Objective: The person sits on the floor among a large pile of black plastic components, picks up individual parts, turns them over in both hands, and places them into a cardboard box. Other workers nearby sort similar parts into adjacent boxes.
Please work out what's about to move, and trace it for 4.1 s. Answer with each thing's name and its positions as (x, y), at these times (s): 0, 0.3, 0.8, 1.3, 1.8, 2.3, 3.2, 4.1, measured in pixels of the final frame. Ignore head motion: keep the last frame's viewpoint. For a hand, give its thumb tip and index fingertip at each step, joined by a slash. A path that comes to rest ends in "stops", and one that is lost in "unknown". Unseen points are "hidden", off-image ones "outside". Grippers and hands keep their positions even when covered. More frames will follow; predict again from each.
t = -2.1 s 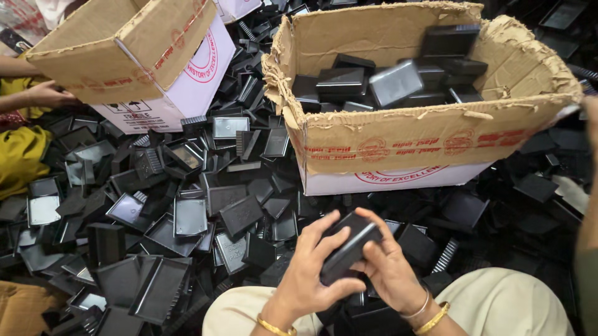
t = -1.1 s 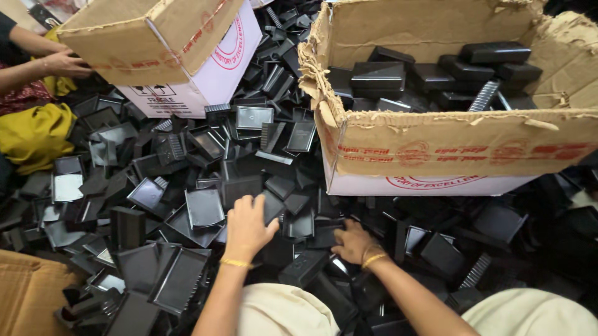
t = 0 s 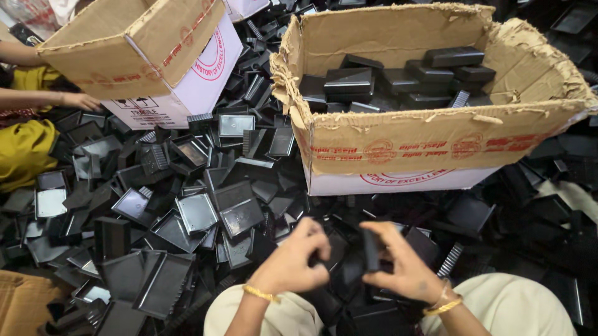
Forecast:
black plastic case lid: (316, 256) (334, 268) (336, 253) (347, 220) (386, 77) stops
black plastic case tray: (372, 250) (355, 265) (350, 249) (346, 223) hidden hidden hidden hidden
black plastic case tray: hidden hidden hidden hidden hidden hidden (343, 248) (332, 256)
left hand: (324, 273)/(324, 256) (358, 291)/(347, 234) (356, 271)/(345, 218) (321, 240)/(317, 210) (236, 206)/(239, 185) (199, 218)/(169, 194) (338, 286)/(320, 241) (320, 264)/(309, 234)
right hand: (365, 280)/(363, 224) (353, 297)/(341, 237) (350, 279)/(342, 220) (374, 213)/(368, 195) (347, 252)/(321, 234) (364, 269)/(357, 246) (335, 295)/(334, 231) (347, 258)/(343, 230)

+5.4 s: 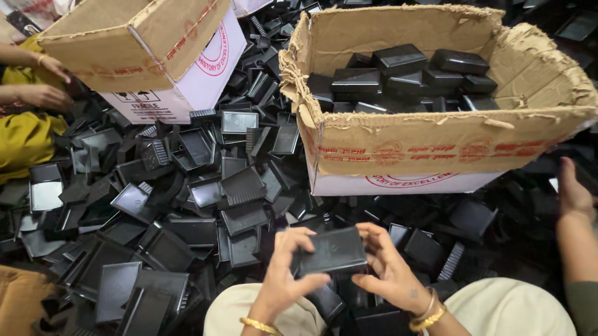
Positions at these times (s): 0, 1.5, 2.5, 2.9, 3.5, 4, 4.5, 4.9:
black plastic case lid: (332, 252) hidden (521, 99) stops
black plastic case lid: hidden (252, 180) (320, 238) (330, 251) (327, 239) (384, 151) (447, 54) (447, 54)
black plastic case tray: hidden hidden (332, 226) (349, 234) (327, 244) hidden hidden hidden
left hand: (324, 279)/(308, 248) (250, 165)/(245, 157) (334, 276)/(319, 239) (335, 291)/(318, 242) (325, 269)/(309, 231) (306, 216)/(311, 210) (325, 257)/(347, 239) (323, 235)/(329, 219)
right hand: (356, 282)/(355, 228) (367, 156)/(372, 137) (340, 227)/(324, 205) (359, 261)/(344, 211) (342, 256)/(340, 215) (327, 220)/(331, 198) (306, 300)/(320, 280) (337, 312)/(354, 298)

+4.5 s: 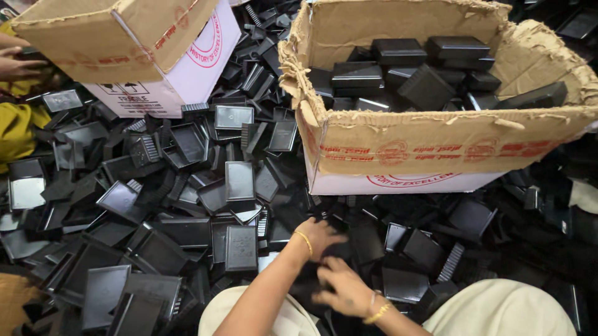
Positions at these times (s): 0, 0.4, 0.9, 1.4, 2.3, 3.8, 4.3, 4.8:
black plastic case lid: hidden (328, 224) (344, 275) (345, 284) (343, 285) (490, 14) stops
black plastic case tray: hidden (325, 294) (363, 271) (370, 279) (358, 288) hidden hidden hidden
black plastic case lid: hidden hidden hidden hidden (285, 135) (285, 135) (290, 132) (334, 248)
black plastic case tray: hidden hidden hidden hidden hidden hidden (358, 240) (367, 252)
left hand: (323, 258)/(345, 239) (323, 236)/(329, 220) (355, 308)/(350, 260) (344, 326)/(346, 266) (339, 327)/(352, 278) (269, 148)/(270, 145) (307, 144)/(290, 129) (319, 290)/(315, 253)
right hand: (306, 305)/(319, 284) (338, 318)/(355, 303) (360, 308)/(376, 292) (365, 314)/(373, 252) (355, 318)/(355, 261) (344, 252)/(350, 231) (363, 266)/(354, 225) (374, 280)/(371, 220)

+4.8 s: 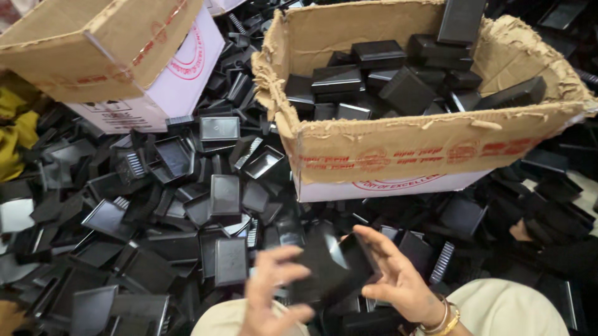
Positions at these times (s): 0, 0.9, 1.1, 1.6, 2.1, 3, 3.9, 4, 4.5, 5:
black plastic case lid: (320, 263) (387, 97) (395, 83) (415, 48) (415, 48) (415, 48) (415, 48) (415, 48) hidden hidden
black plastic case tray: (355, 264) (398, 103) hidden hidden hidden hidden hidden hidden hidden hidden
black plastic case lid: hidden hidden hidden hidden hidden (316, 269) (327, 277) (331, 272) (378, 219) (435, 155)
black plastic case tray: hidden hidden hidden (307, 312) (302, 301) (336, 284) (347, 270) (348, 265) hidden hidden
left hand: (306, 308)/(300, 270) (274, 235)/(262, 207) (223, 177)/(225, 170) (268, 221)/(262, 215) (215, 165)/(199, 164) (325, 285)/(311, 248) (342, 322)/(325, 270) (344, 320)/(325, 270) (262, 221)/(247, 198) (277, 196)/(278, 192)
right hand: (363, 294)/(359, 229) (421, 143)/(433, 125) (364, 163)/(373, 149) (302, 313)/(301, 298) (309, 315)/(306, 293) (337, 289)/(335, 240) (341, 314)/(347, 239) (343, 297)/(352, 228) (409, 113)/(434, 83) (329, 278)/(320, 256)

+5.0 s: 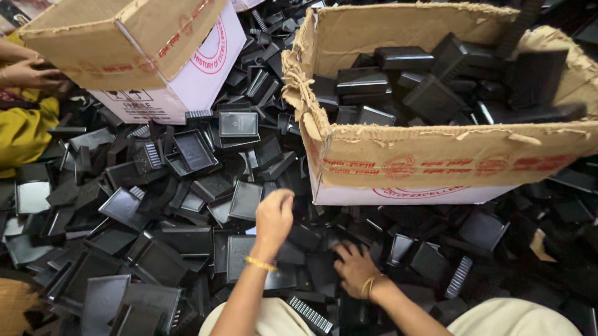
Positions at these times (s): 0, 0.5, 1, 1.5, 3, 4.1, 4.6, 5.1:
black plastic case lid: (466, 168) (550, 90) (550, 90) (550, 90) hidden hidden hidden hidden
black plastic case lid: hidden (280, 170) (316, 273) (325, 276) hidden (385, 90) hidden hidden
black plastic case tray: hidden (377, 266) (344, 281) (355, 284) hidden hidden hidden hidden
black plastic case lid: hidden hidden hidden hidden hidden (230, 327) (279, 301) (305, 305)
black plastic case tray: hidden hidden hidden hidden hidden (298, 234) (319, 287) (330, 302)
left hand: (291, 197)/(293, 193) (303, 192)/(303, 179) (329, 313)/(327, 257) outside/(334, 269) (247, 208)/(231, 176) (234, 309)/(231, 283) (285, 335)/(276, 290) outside/(312, 310)
right hand: (339, 285)/(330, 261) (373, 287)/(377, 247) (339, 318)/(345, 243) (350, 325)/(355, 246) (437, 121)/(485, 85) (295, 247)/(301, 232) (324, 315)/(322, 263) outside/(334, 261)

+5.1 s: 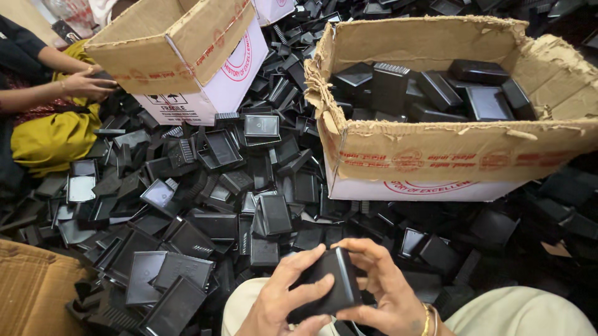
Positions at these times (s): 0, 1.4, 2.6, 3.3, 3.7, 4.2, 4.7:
black plastic case lid: (322, 285) (476, 86) stops
black plastic case lid: hidden hidden (344, 257) (350, 262) (357, 235) (498, 51) (498, 51)
black plastic case tray: hidden (328, 230) (370, 245) (368, 255) (358, 236) hidden hidden
left hand: (329, 323)/(330, 281) (287, 207)/(265, 196) (352, 288)/(346, 244) (362, 296)/(351, 249) (334, 250)/(328, 218) (306, 191)/(285, 182) (292, 203)/(273, 184)
right hand: (343, 316)/(350, 243) (320, 252)/(319, 207) (370, 280)/(363, 217) (359, 283)/(363, 216) (387, 223)/(380, 203) (302, 247)/(321, 233) (353, 287)/(336, 253)

